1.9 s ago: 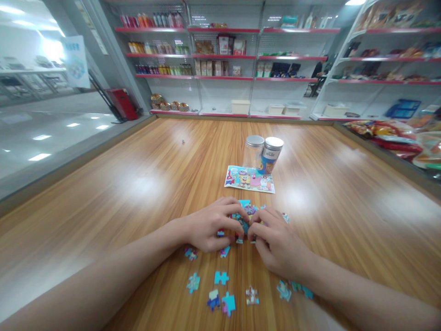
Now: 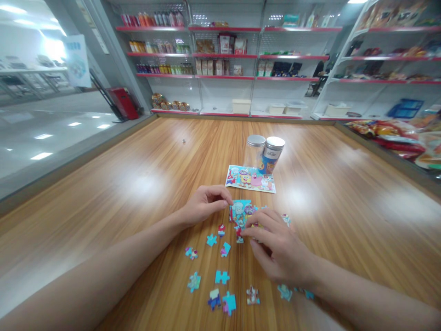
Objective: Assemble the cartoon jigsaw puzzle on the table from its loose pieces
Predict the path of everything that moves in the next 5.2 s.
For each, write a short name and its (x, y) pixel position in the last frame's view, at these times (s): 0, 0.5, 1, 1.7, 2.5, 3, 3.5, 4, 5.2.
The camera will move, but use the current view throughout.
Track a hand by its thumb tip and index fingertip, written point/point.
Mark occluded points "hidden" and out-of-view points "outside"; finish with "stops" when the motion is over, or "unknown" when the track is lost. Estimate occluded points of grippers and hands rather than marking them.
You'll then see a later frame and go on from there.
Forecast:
red and turquoise puzzle piece: (221, 230) (227, 229) (228, 228) (227, 227) (227, 225) (226, 225) (226, 224) stops
left hand: (230, 204)/(231, 207) (229, 230)/(232, 218) (228, 240)/(230, 224) (229, 240)/(227, 224) (229, 233)/(227, 222) (227, 233)/(229, 221) (227, 230)/(228, 222) stops
right hand: (255, 238)/(242, 237) (258, 232)/(248, 233) stops

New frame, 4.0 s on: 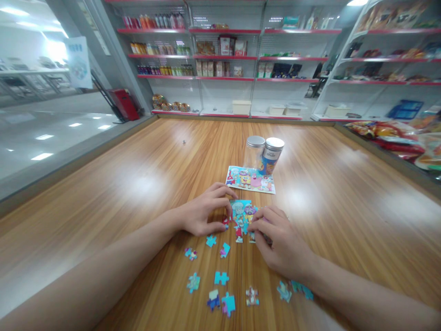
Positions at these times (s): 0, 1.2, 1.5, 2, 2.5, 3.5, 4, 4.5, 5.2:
red and turquoise puzzle piece: (226, 223) (229, 224) (233, 225) stops
left hand: (228, 229)/(229, 220) (229, 229)/(231, 221) (232, 231)/(234, 221) (232, 231)/(233, 222) (232, 233)/(234, 223) (231, 232)/(232, 227) (233, 233)/(233, 226) stops

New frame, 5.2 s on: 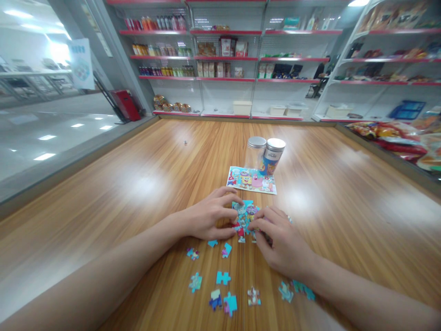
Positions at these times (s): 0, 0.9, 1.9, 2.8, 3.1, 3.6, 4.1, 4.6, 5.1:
left hand: (236, 235)/(236, 227) (236, 231)/(236, 224) (236, 235)/(240, 225) (236, 232)/(235, 225) (237, 234)/(235, 225) (238, 234)/(236, 224) (237, 231)/(237, 226) (235, 230)/(253, 208) (234, 228)/(254, 209)
right hand: (259, 230)/(250, 231) (258, 230)/(249, 231) (259, 230)/(249, 231) (258, 231)/(249, 231) (254, 234)/(249, 231) (253, 234)/(249, 232) (253, 234)/(249, 231) (251, 231)/(255, 206) (253, 231)/(252, 210)

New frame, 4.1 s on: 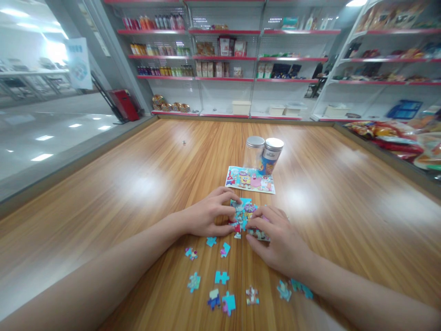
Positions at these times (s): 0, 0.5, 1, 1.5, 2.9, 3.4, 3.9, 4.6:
dark blue and cream puzzle piece: (214, 299) (214, 299) (214, 299) (214, 299) (223, 309) (234, 321) hidden hidden
left hand: (236, 230)/(235, 225) (234, 229)/(252, 208) (233, 228)/(252, 209) (225, 196)/(226, 200) (231, 211)/(233, 215) (230, 211)/(232, 215) (230, 212)/(231, 216) (243, 233)/(248, 228)
right hand: (252, 234)/(248, 231) (250, 231)/(254, 205) (251, 231)/(251, 210) (255, 233)/(249, 233) outside/(235, 314) (238, 329)/(246, 327) (236, 326)/(226, 328) (253, 228)/(254, 231)

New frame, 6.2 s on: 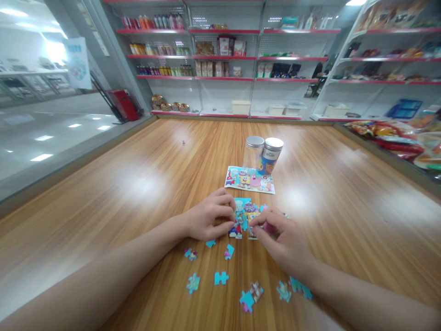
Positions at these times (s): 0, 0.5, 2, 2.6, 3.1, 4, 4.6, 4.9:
left hand: (234, 226)/(234, 227) (233, 234)/(238, 232) (233, 236)/(234, 232) (233, 235)/(236, 233) (232, 236)/(234, 234) (230, 234)/(230, 233) stops
right hand: (257, 226)/(251, 228) (257, 226)/(252, 229) (256, 226)/(251, 230) (257, 227)/(252, 230) (257, 226)/(252, 230) (254, 228)/(250, 232) (254, 224)/(250, 227) (259, 257)/(245, 241)

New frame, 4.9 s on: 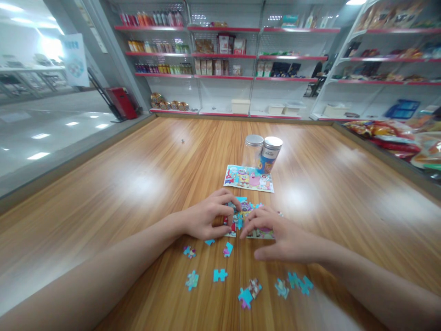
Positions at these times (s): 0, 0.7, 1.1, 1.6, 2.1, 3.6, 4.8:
pale teal patterned puzzle piece: (282, 289) (245, 257) (242, 250) (242, 248) (244, 248) (241, 233) (240, 231)
right hand: (257, 254)/(244, 239) (249, 265)/(241, 239) (249, 255)/(248, 246) (248, 252)/(248, 246) (249, 252)/(248, 245) (248, 233)/(244, 232) (245, 235)/(244, 230)

